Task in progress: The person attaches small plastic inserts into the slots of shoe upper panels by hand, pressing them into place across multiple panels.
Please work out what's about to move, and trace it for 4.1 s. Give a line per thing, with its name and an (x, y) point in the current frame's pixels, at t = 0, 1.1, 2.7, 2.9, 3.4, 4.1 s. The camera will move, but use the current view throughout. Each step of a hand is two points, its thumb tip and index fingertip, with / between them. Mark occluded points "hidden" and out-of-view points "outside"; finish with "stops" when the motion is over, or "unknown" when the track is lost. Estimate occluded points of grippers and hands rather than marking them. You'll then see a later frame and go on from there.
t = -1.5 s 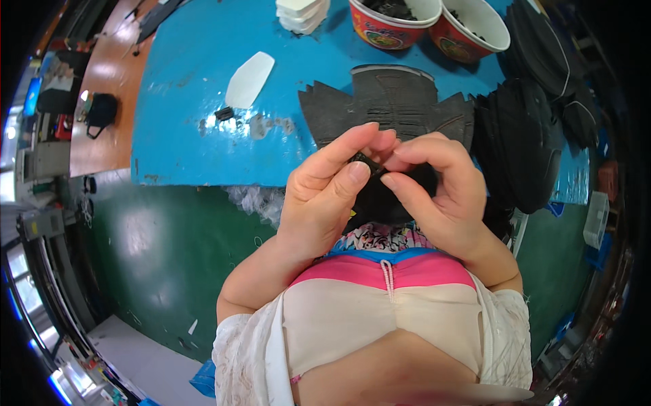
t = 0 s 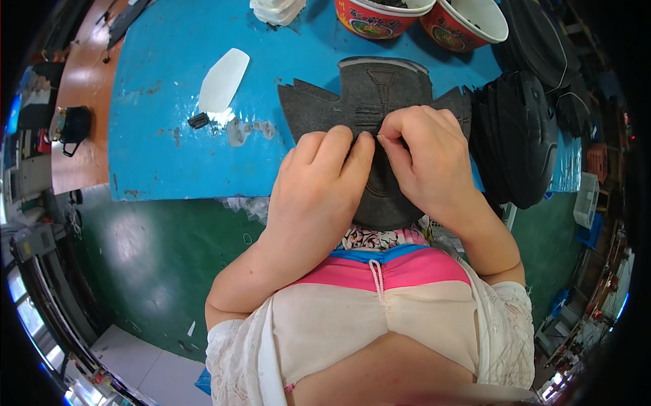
small black plastic insert: hidden hidden hidden (378, 204) (372, 172) (372, 175)
left hand: (350, 174)/(364, 139) (326, 164)/(338, 141) (377, 209)/(386, 197) (383, 212)/(389, 195) (369, 193)/(374, 162) (370, 189)/(373, 157)
right hand: (388, 138)/(391, 135) (430, 152)/(462, 123) (391, 201)/(396, 188) (398, 202)/(410, 184) (419, 168)/(442, 155) (389, 174)/(415, 159)

